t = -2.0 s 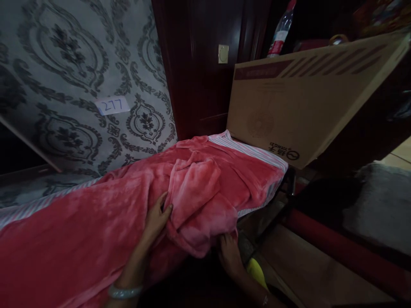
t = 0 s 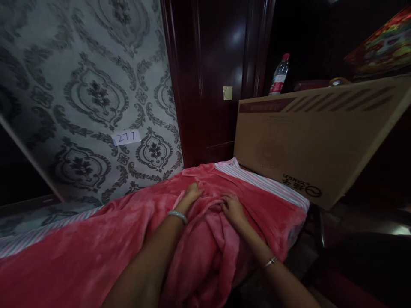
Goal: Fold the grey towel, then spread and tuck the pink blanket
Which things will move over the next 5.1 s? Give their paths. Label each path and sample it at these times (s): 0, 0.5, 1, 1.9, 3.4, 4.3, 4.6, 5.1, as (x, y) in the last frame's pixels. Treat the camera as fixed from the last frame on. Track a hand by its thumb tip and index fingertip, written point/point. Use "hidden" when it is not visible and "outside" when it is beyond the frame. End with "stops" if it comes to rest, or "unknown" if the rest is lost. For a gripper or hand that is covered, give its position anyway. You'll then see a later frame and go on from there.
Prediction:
pink fleece blanket: (141, 229) (130, 245) (123, 269) (119, 281) (137, 261) (124, 267) (125, 269) (128, 267)
left hand: (204, 189)/(202, 191) (189, 222)/(194, 218) (181, 257)/(176, 260) (214, 205)/(209, 204) (199, 279)/(205, 281) (158, 277)/(162, 268) (159, 264)/(161, 240) (172, 231)/(164, 241)
right hand: (222, 204)/(217, 201) (221, 220)/(216, 220) (221, 271)/(214, 273) (222, 261)/(208, 258) (278, 205)/(272, 199) (207, 217)/(202, 212) (189, 235)/(182, 226) (196, 236)/(195, 236)

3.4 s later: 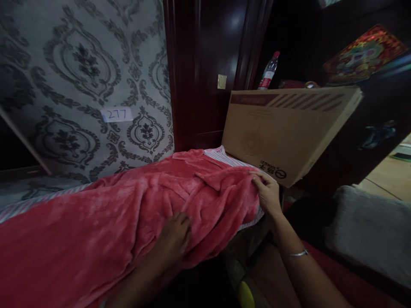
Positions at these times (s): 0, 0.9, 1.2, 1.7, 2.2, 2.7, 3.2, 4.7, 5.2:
pink fleece blanket: (138, 218) (129, 219) (126, 225) (128, 226) (127, 222) (126, 226) (130, 223) (196, 186) (186, 189)
left hand: (189, 230)/(194, 232) (158, 226)/(161, 222) (156, 222)/(157, 206) (165, 201)/(158, 209) (172, 198)/(174, 194) (180, 216)/(180, 201) (178, 236)/(185, 221) (232, 111)/(234, 99) (227, 146)/(228, 140)
right hand: (252, 177)/(249, 173) (199, 185)/(194, 182) (182, 200)/(176, 194) (188, 200)/(187, 202) (183, 187)/(181, 187) (206, 161)/(206, 161) (248, 133)/(247, 136) (312, 144)/(318, 145) (281, 168)/(284, 170)

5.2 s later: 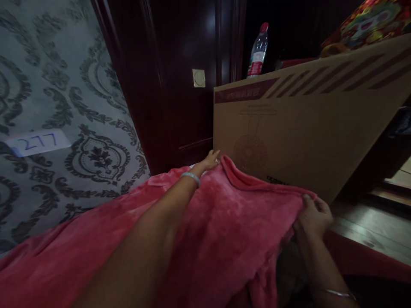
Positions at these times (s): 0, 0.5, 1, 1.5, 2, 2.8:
pink fleece blanket: (154, 248) (146, 261) (159, 268) (160, 253) (174, 234) (188, 235)
left hand: (217, 163)/(217, 153) (195, 187)/(192, 190) (186, 178)/(185, 181) (194, 179)/(190, 183) (211, 171)/(208, 175) unknown
right hand: (305, 196)/(309, 197) (301, 197)/(305, 199) (294, 198)/(299, 202) (292, 196)/(296, 200) (286, 199)/(290, 202) (282, 191)/(286, 194)

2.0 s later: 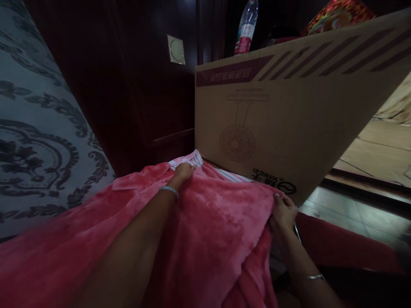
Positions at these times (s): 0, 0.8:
pink fleece blanket: (151, 252) (170, 250)
right hand: (274, 193)/(276, 195) (270, 186)/(272, 188)

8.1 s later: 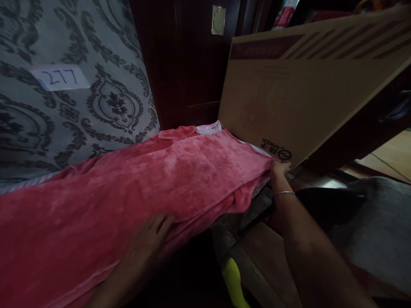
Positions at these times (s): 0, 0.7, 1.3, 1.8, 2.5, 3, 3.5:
pink fleece blanket: (128, 195) (94, 231) (103, 237) (102, 239) (80, 252) (95, 236) (108, 228)
left hand: (160, 234)/(170, 219) (157, 249)/(162, 240) (83, 294)/(98, 278) outside outside outside outside
right hand: (273, 160)/(282, 158) (171, 232)/(157, 232) (173, 241)/(160, 238) (127, 271)/(114, 267) outside/(76, 304) (109, 289)/(87, 301) (114, 273)/(96, 273)

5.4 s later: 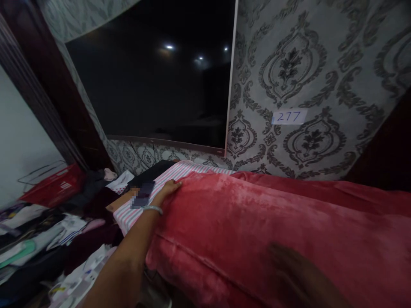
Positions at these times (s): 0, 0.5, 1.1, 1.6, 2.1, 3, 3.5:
pink fleece blanket: (276, 235) (277, 221) (274, 216) (280, 220) (286, 230) (281, 237) (275, 235)
left hand: (181, 183)/(177, 186) (191, 171)/(189, 174) (190, 172)/(191, 174) (190, 174)/(190, 174) (181, 184)/(177, 187) (159, 210)/(155, 214) (156, 214)/(152, 218)

